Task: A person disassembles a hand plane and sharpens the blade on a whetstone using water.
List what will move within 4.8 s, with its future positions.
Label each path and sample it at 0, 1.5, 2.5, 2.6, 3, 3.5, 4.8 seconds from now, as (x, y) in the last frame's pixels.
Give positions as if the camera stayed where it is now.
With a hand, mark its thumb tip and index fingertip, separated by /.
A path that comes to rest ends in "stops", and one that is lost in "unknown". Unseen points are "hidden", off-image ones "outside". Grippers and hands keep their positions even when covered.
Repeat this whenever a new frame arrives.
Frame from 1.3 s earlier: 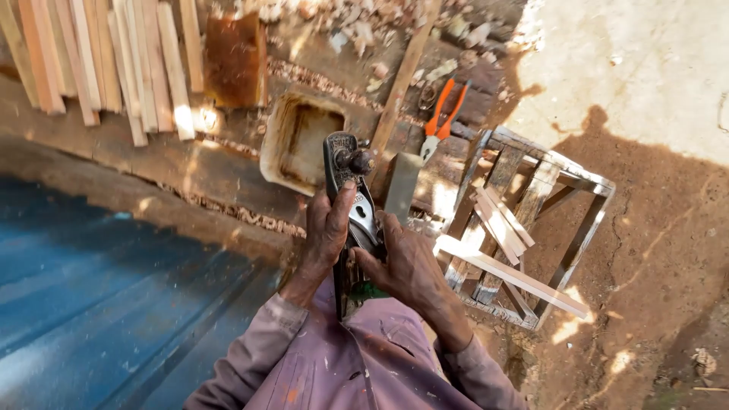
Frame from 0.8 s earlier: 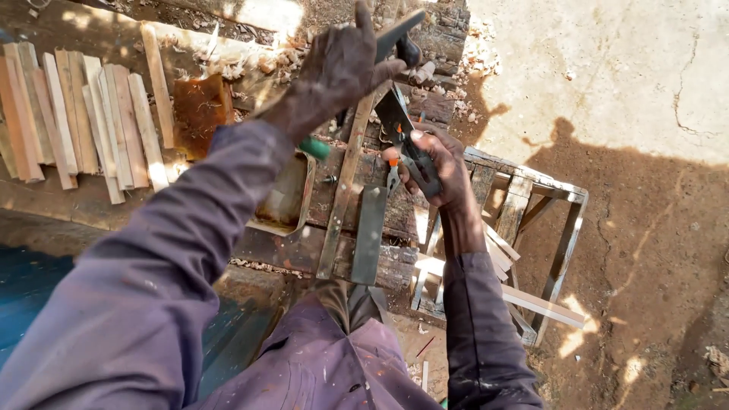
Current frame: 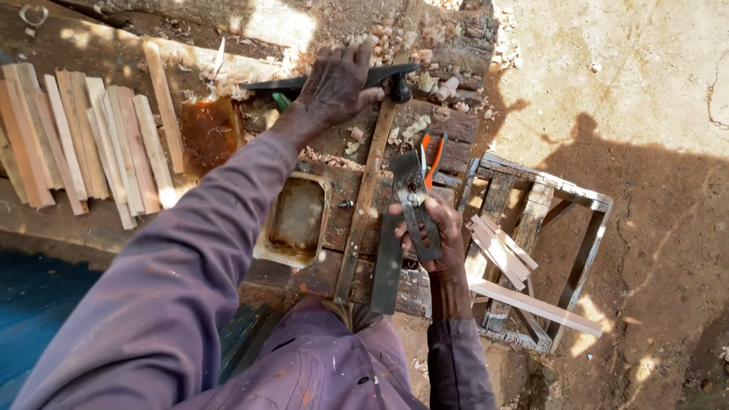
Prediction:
flat slotted steel plane blade: (416, 205) (389, 318) (424, 320) (423, 322) (417, 315) (424, 344) (415, 364)
dark steel chipbreaker plate: hidden hidden hidden hidden hidden (425, 335) (341, 350)
shiny metal lever cap: hidden (447, 275) (434, 329) (434, 324) (445, 343) (460, 372) outside
left hand: (387, 94)/(368, 47) (385, 282)/(402, 294) (420, 287)/(425, 280) (421, 290)/(424, 282) (411, 293)/(420, 286) (414, 304)/(451, 323) (318, 317)/(359, 327)
right hand: (432, 208)/(416, 192) (435, 274)/(427, 277) (420, 331)/(434, 344) (422, 332)/(431, 337) (421, 333)/(435, 329) (443, 367)/(441, 363) outside/(428, 400)

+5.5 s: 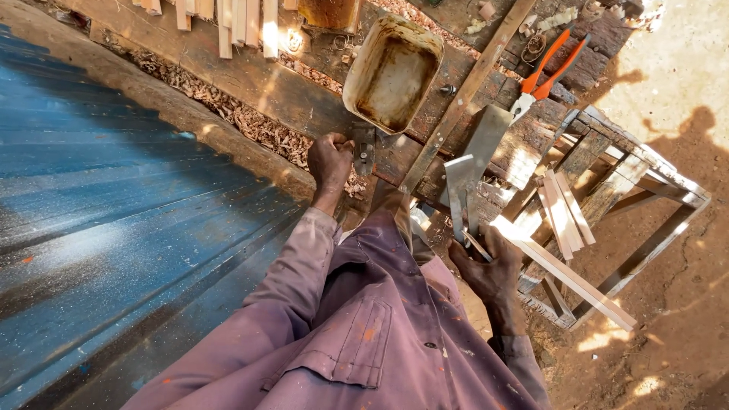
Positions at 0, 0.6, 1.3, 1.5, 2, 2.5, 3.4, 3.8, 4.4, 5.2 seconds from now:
flat slotted steel plane blade: (459, 196) (346, 177) (353, 168) (402, 170) (497, 198) (482, 248) (496, 236) (459, 229) (465, 236) (466, 231)
shiny metal lever cap: (478, 247) (380, 195) (381, 147) stops
stained square plastic tub: (393, 75) (393, 75) (393, 75) (393, 75) (393, 70) (394, 78) (388, 66) (392, 68) (389, 73) (408, 162)
left hand: (354, 146)/(348, 144) (356, 165)/(359, 173) (346, 168)/(351, 186) (401, 176)/(393, 206) (363, 80)/(358, 110) (362, 113)/(349, 119) (335, 79)/(325, 79) (364, 81)/(350, 84) (349, 76)/(342, 85) (371, 142)/(356, 149)
right hand: (454, 240)/(469, 235) (370, 203)/(389, 194) (371, 183)/(389, 166) (395, 204)/(417, 169) (488, 212)/(495, 196) (478, 255)/(469, 252) (475, 254)/(512, 234) (436, 245)/(471, 228) (447, 250)/(479, 236) (444, 246)/(481, 232)

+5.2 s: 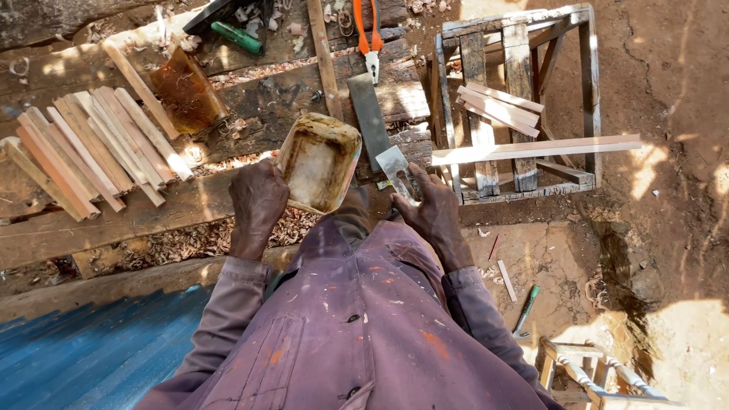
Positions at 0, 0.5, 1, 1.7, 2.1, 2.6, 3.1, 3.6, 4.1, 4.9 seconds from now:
flat slotted steel plane blade: (399, 174) (403, 178) (402, 177) (400, 176) (399, 175) (376, 128) (379, 110) (380, 126) (391, 149) (402, 146)
stained square plastic tub: (318, 164) (333, 174) (339, 175) (340, 175) (340, 175) (306, 176) (259, 166) (243, 166) stops
left hand: (278, 171)/(274, 185) (291, 178)/(290, 187) (302, 177)/(300, 184) (301, 180)/(304, 186) (302, 181)/(305, 184) (271, 188)/(266, 201) (232, 187)/(230, 199) (199, 181)/(192, 179) (383, 173)/(403, 156) (385, 173)/(405, 140)
right hand: (394, 198)/(409, 166) (400, 200)/(412, 170) (399, 199)/(413, 169) (396, 197)/(409, 168) (397, 197)/(409, 168) (370, 147)/(377, 123) (375, 131)/(383, 113) (377, 145)/(391, 120) (383, 182)/(397, 156) (394, 173)/(409, 144)

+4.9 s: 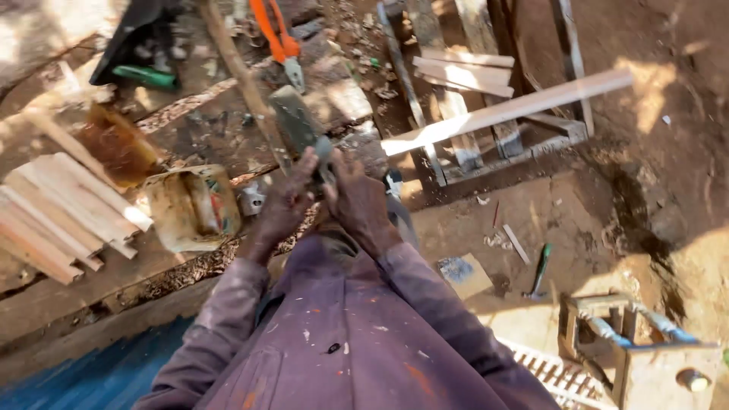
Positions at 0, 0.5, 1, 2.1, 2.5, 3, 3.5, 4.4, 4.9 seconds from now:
flat slotted steel plane blade: (323, 159) (318, 184) (309, 192) (281, 123) (282, 135) (280, 125) (276, 118) (277, 132) (278, 122)
left hand: (311, 195)/(320, 156) (302, 221)/(304, 184) (292, 219)/(296, 190) (290, 170)/(276, 123) (287, 186)/(277, 139) (290, 174)/(273, 125) (294, 167)/(273, 117) (283, 186)/(267, 136) (290, 174)/(269, 121)
right hand: (325, 189)/(334, 153) (325, 208)/(329, 172) (319, 217)/(320, 181) (285, 150)/(289, 123) (293, 157)/(296, 132) (284, 150)/(292, 132) (281, 143)/(287, 119) (288, 158)/(291, 134) (285, 143)/(288, 115)

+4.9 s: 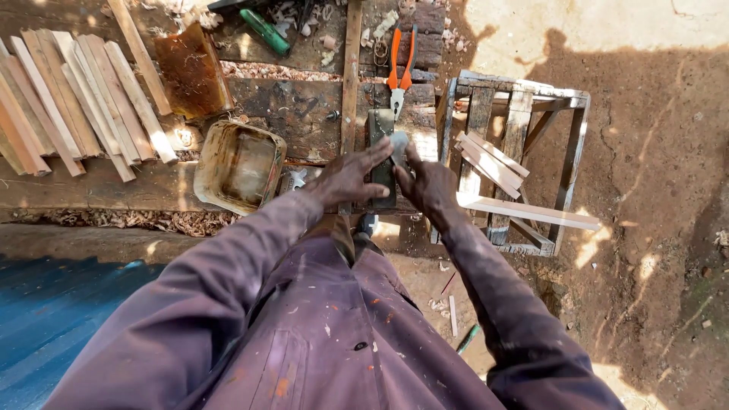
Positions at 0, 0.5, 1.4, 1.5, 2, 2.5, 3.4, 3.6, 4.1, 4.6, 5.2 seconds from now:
flat slotted steel plane blade: (400, 151) (404, 150) (394, 170) (397, 154) (395, 168) (390, 174) (394, 163) (388, 226) (391, 220) (388, 222) (390, 201)
left hand: (389, 197)/(393, 146) (389, 190)/(397, 143) (390, 220)/(391, 165) (394, 202)/(394, 146) (392, 212)/(403, 149) (388, 217)/(398, 154) (392, 197)/(404, 143) (383, 261)/(395, 202) (384, 250)/(396, 193) (388, 259)/(394, 199) (394, 242)/(400, 180)
right hand: (396, 170)/(405, 148) (399, 169)/(407, 141) (390, 191)/(399, 168) (388, 176)/(399, 160) (385, 181)/(396, 160) (384, 184)/(394, 161) (383, 177)/(393, 157) (376, 239)/(388, 209) (378, 232)/(392, 202) (380, 237)/(390, 207) (384, 222)/(392, 192)

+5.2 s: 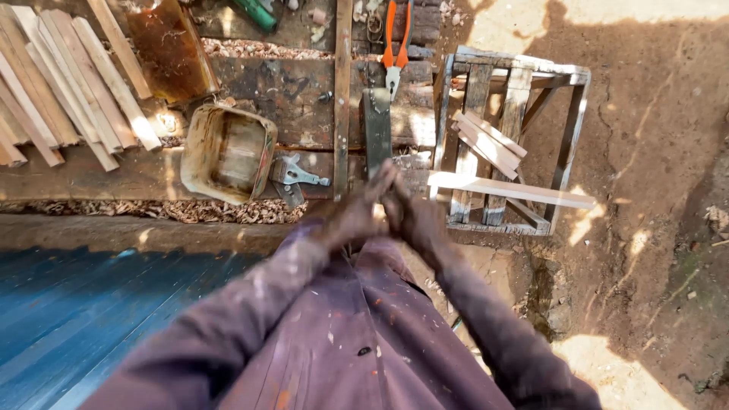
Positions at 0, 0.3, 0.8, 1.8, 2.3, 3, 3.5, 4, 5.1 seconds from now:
flat slotted steel plane blade: (387, 188) (385, 187) (389, 195) (387, 202) (385, 204) (391, 167) (391, 169) (392, 161) (392, 150)
left hand: (392, 230)/(397, 165) (386, 230)/(393, 162) (384, 231)/(395, 171) (381, 235)/(396, 179) (387, 226)/(394, 178) (397, 211)/(403, 146) (394, 207)/(401, 144) (400, 203)/(402, 138) (393, 192)/(403, 128)
right hand: (382, 210)/(389, 177) (369, 207)/(382, 176) (380, 209)/(391, 178) (380, 218)/(390, 185) (378, 216)/(388, 187) (378, 186)/(387, 155) (380, 181)/(390, 157) (377, 177)/(389, 154) (382, 163)/(393, 137)

